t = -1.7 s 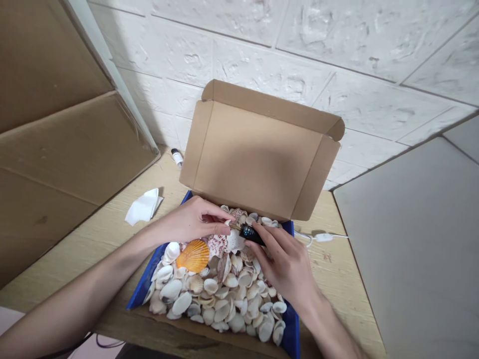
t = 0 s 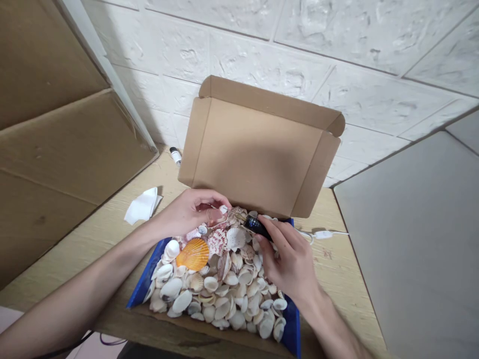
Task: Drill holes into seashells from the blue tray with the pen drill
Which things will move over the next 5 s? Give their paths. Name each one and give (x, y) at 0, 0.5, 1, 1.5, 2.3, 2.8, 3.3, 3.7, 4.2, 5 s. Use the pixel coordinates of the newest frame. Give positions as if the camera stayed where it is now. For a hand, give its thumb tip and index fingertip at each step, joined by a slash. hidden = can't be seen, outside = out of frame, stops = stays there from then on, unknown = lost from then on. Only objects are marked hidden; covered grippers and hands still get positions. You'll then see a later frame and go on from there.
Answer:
black pen drill: (259, 227) (260, 227) (259, 228) (259, 225) (258, 228) (252, 230) (248, 233) (248, 234) (250, 233) (257, 228)
small white seashell: (223, 209) (224, 205) (225, 209) (226, 217) (226, 219) (228, 222) (227, 222) (228, 222) (228, 220) (226, 211)
left hand: (226, 212)/(230, 210) (227, 208)/(232, 203) (227, 213)/(232, 209) (228, 221)/(233, 219) (227, 224)/(230, 223) (229, 228)/(233, 223) (228, 228)/(234, 223) (228, 227)/(234, 221) (228, 227)/(237, 219) (230, 216)/(233, 211)
right hand: (263, 235)/(256, 216) (262, 235)/(257, 215) (261, 237)/(255, 215) (276, 235)/(260, 216) (270, 235)/(258, 217) (259, 239)/(252, 220) (250, 243)/(246, 222) (252, 244)/(246, 221) (252, 243)/(249, 221) (261, 237)/(255, 216)

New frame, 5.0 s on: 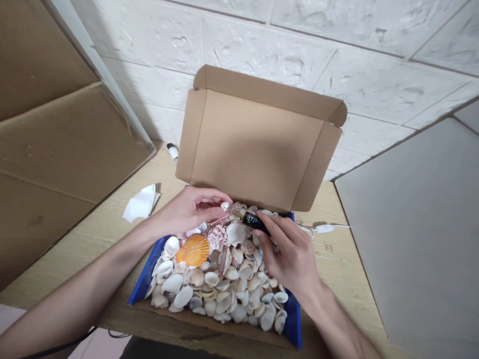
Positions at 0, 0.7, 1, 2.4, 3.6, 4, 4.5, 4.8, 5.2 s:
black pen drill: (257, 223) (259, 221) (258, 222) (253, 224) (246, 229) stops
small white seashell: (225, 206) (222, 200) (223, 202) (225, 213) (225, 218) stops
left hand: (229, 212)/(232, 207) (226, 202)/(231, 198) (227, 200)/(231, 200) (229, 217)/(237, 212) (226, 222)/(236, 215) (228, 218)/(228, 220) (227, 222)/(230, 218) (229, 225)/(230, 219) (227, 222)/(226, 221)
right hand: (261, 231)/(254, 211) (260, 229)/(257, 209) (258, 230)/(258, 212) (256, 234)/(253, 214) (249, 244)/(246, 218) (250, 242)/(245, 216) (252, 241)/(247, 219) stops

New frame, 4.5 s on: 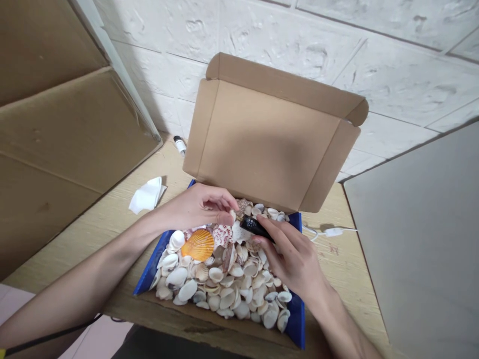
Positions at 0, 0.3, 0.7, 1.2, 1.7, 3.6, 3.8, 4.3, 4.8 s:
black pen drill: (255, 227) (254, 227) (253, 227) (249, 229) (253, 228) (257, 226) (262, 222) (275, 218) (276, 219)
small white seashell: (233, 214) (232, 214) (231, 214) (229, 215) (231, 215) hidden (217, 196) hidden hidden
left hand: (235, 219)/(238, 215) (237, 221)/(238, 215) (235, 218)/(234, 218) (230, 219)/(223, 225) (232, 228)/(241, 212) unknown
right hand: (259, 239)/(255, 216) (258, 239)/(254, 216) (258, 239)/(255, 217) (256, 242)/(250, 221) (260, 239)/(254, 219) (264, 238)/(261, 216) (269, 233)/(266, 214) (278, 226)/(275, 213) (279, 227)/(274, 213)

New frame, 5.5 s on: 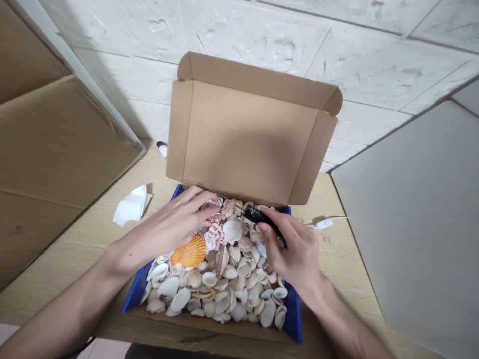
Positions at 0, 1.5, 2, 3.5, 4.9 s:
pink-and-white ribbed seashell: hidden (218, 201) (215, 203) (219, 209) (220, 216)
left hand: (205, 217)/(221, 215) (217, 200)/(228, 195) (218, 204)/(225, 195) (220, 214)/(229, 207) (222, 224)/(229, 210)

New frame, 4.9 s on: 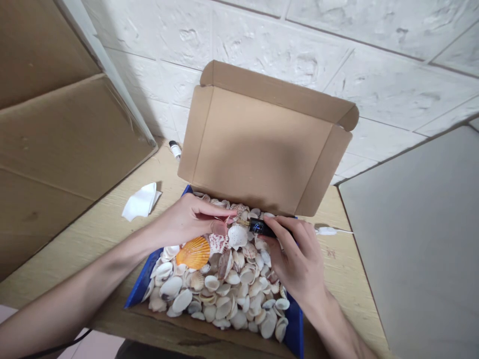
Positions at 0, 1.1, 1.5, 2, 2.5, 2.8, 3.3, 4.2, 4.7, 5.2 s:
black pen drill: (262, 228) (254, 232) (253, 233) (257, 229) (255, 231) (254, 232) (266, 224) (266, 223) (263, 228) (265, 229)
pink-and-white ribbed seashell: (228, 219) (230, 223) (230, 221) (233, 219) (231, 217) (230, 218) (226, 203) (231, 216) (230, 218) (230, 220)
left hand: (231, 228)/(238, 214) (232, 232)/(240, 218) (232, 228)/(243, 217) (232, 235)/(243, 207) (234, 232)/(241, 209) (232, 231)/(242, 211) (231, 208)/(236, 195) (232, 221)/(243, 213) (230, 227)/(239, 215) (231, 228)/(240, 218)
right hand: (271, 233)/(264, 219) (255, 241)/(253, 217) (250, 247)/(252, 217) (257, 239)/(256, 214) (256, 239)/(255, 217) (254, 241)/(253, 217) (266, 232)/(265, 214) (277, 232)/(267, 210) (268, 233)/(261, 215) (281, 235)/(265, 216)

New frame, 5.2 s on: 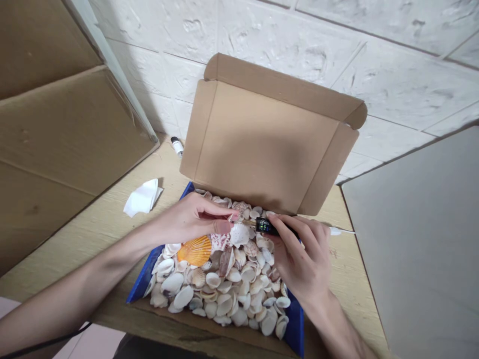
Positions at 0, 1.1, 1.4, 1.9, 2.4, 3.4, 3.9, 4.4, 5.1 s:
black pen drill: (268, 227) (262, 229) (262, 230) (265, 231) (256, 232) (260, 227) (262, 226) (269, 224) (272, 222)
pink-and-white ribbed seashell: (233, 217) (232, 221) (233, 223) (235, 224) (232, 224) (235, 219) (233, 213) (231, 205) (231, 208)
left hand: (233, 226)/(242, 216) (233, 228)/(242, 216) (234, 230)/(243, 218) (236, 233)/(245, 219) (238, 234)/(245, 218) (237, 232)/(248, 211) (237, 225)/(244, 209) (234, 210)/(241, 201) (235, 215)/(242, 206)
right hand: (284, 233)/(269, 214) (265, 236)/(261, 218) (269, 236)/(264, 220) (280, 236)/(266, 224) (256, 241)/(255, 220) (261, 236)/(261, 216) (263, 235)/(262, 216) (270, 229)/(268, 215) (273, 227)/(271, 213)

